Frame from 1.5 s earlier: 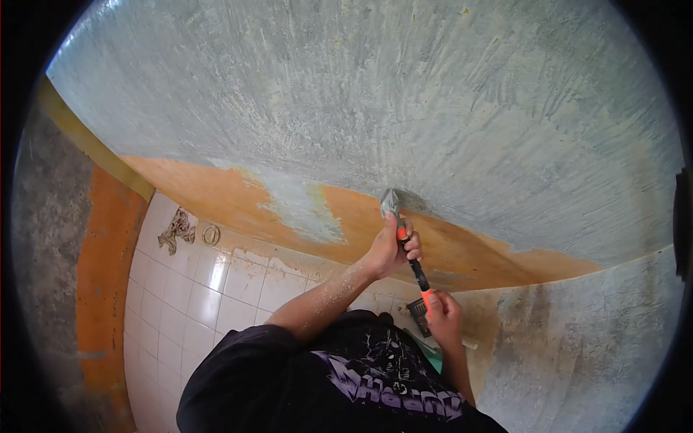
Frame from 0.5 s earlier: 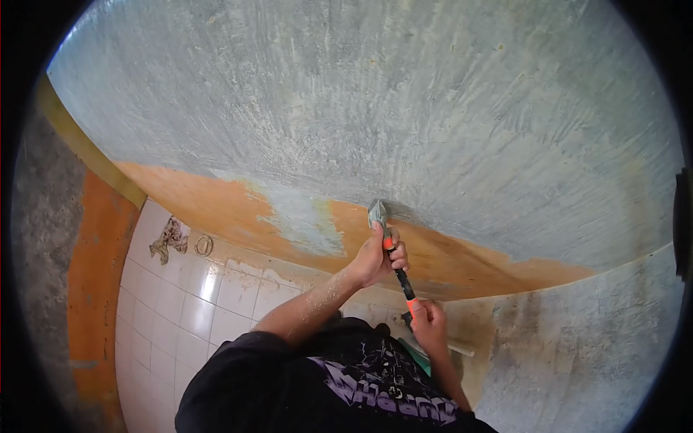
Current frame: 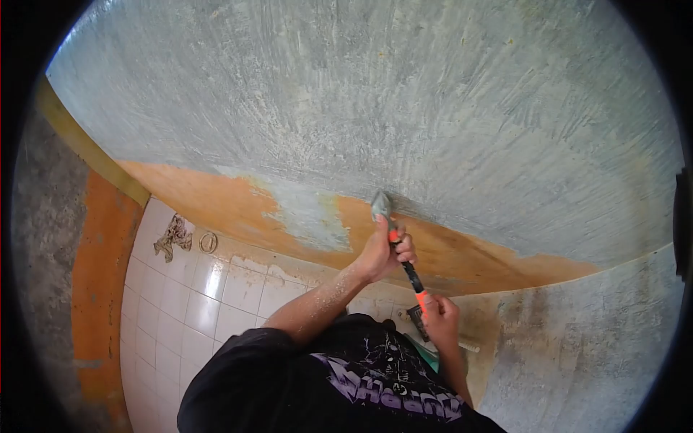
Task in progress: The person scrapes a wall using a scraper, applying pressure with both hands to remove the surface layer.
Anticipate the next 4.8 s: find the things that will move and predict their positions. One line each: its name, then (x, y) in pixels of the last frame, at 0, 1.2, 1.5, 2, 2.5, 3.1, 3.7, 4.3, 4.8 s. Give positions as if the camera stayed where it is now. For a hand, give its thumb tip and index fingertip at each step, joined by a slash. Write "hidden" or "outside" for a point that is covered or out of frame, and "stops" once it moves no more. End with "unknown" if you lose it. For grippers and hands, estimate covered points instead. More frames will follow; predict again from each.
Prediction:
orange and black long-handled scraper: (406, 262) (371, 253) (395, 265) (414, 266) (387, 257) (405, 267) (405, 268) (387, 260) (404, 267)
left hand: (379, 213)/(402, 237) (334, 203)/(363, 223) (368, 211)/(392, 236) (386, 215)/(409, 236) (346, 206)/(377, 218) (380, 217)/(402, 238) (381, 216)/(402, 238) (355, 208)/(380, 228) (384, 215)/(404, 238)
right hand: (427, 298)/(421, 305) (394, 288)/(392, 294) (414, 306)/(408, 304) (431, 302)/(426, 303) (408, 288)/(405, 291) (422, 306)/(415, 306) (419, 307)/(411, 308) (409, 299)/(404, 299) (422, 306)/(415, 309)

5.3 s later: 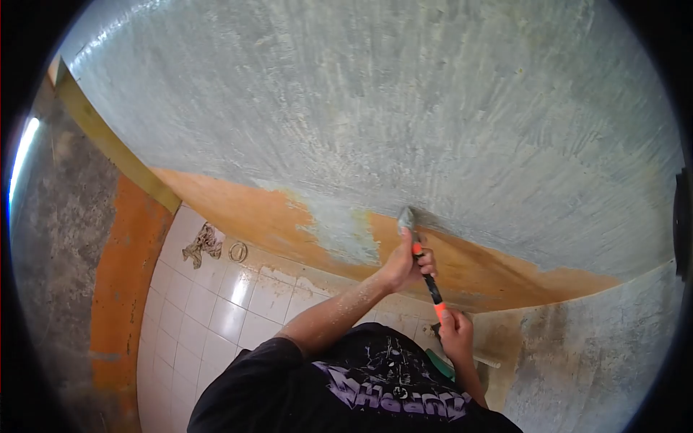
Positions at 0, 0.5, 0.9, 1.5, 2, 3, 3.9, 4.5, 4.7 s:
orange and black long-handled scraper: (427, 276) (418, 274) (402, 268) (399, 268) (382, 265) (367, 257) (356, 259) (344, 256) (361, 262)
left hand: (403, 226)/(424, 246) (390, 223)/(414, 242) (375, 219)/(399, 238) (369, 217)/(393, 235) (352, 213)/(377, 232) (337, 208)/(362, 225) (328, 207)/(351, 225) (320, 204)/(344, 222) (336, 209)/(358, 226)
right hand: (443, 311)/(438, 314) (434, 310)/(431, 313) (420, 304)/(418, 308) (417, 305)/(413, 311) (399, 303)/(400, 308) (387, 294)/(388, 300) (373, 297)/(373, 305) (360, 294)/(361, 303) (378, 298)/(376, 307)

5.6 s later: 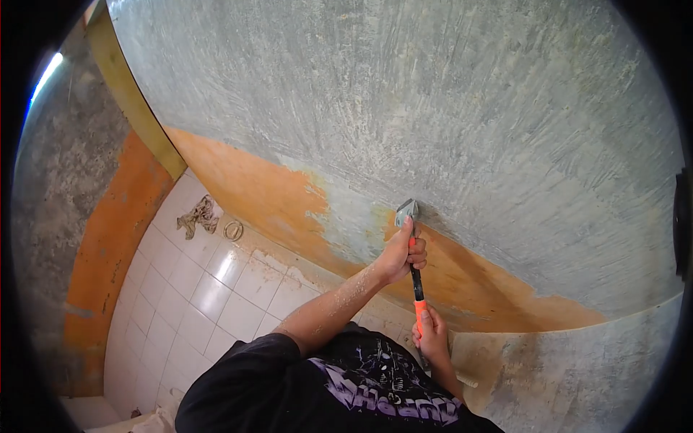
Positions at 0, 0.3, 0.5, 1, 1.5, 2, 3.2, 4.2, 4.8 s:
orange and black long-handled scraper: (416, 273) (413, 272) (408, 265) (410, 267) (381, 244) (386, 252) (368, 246) (355, 237) (337, 227)
left hand: (406, 216)/(417, 237) (403, 214)/(415, 236) (393, 208)/(409, 227) (390, 210)/(409, 227) (356, 191)/(378, 206) (367, 197)/(387, 218) (354, 191)/(373, 213) (336, 181)/(356, 201) (318, 173)/(339, 192)
right hand: (423, 312)/(416, 305) (419, 309)/(411, 305) (420, 302)/(410, 299) (420, 306)/(413, 303) (399, 283)/(393, 282) (401, 294)/(396, 293) (380, 291)/(375, 292) (368, 281)/(365, 282) (354, 270)/(353, 274)

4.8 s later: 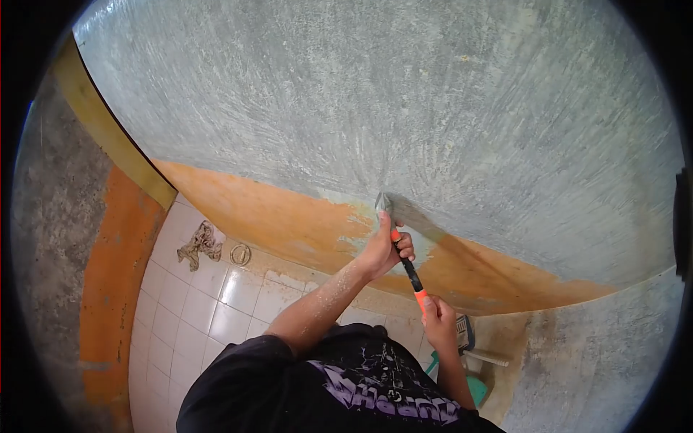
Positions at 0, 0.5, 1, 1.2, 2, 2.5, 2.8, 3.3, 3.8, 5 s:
orange and black long-handled scraper: (406, 262) (404, 262) (395, 264) (398, 265) (431, 274) (430, 275) (428, 273) (426, 271) (430, 271) (403, 261)
left hand: (379, 210)/(402, 227) (376, 207)/(397, 226) (377, 210)/(394, 230) (380, 210)/(396, 230) (416, 226)/(428, 245) (414, 227)/(426, 245) (411, 223)/(422, 245) (411, 222)/(420, 244) (411, 223)/(424, 242) (372, 212)/(392, 229)
right hand: (427, 299)/(422, 302) (422, 297)/(417, 301) (412, 303)/(409, 305) (414, 304)/(408, 306) (443, 311)/(437, 309) (441, 309)/(434, 308) (440, 307)/(433, 308) (438, 307)/(432, 308) (446, 305)/(440, 305) (422, 295)/(419, 296)

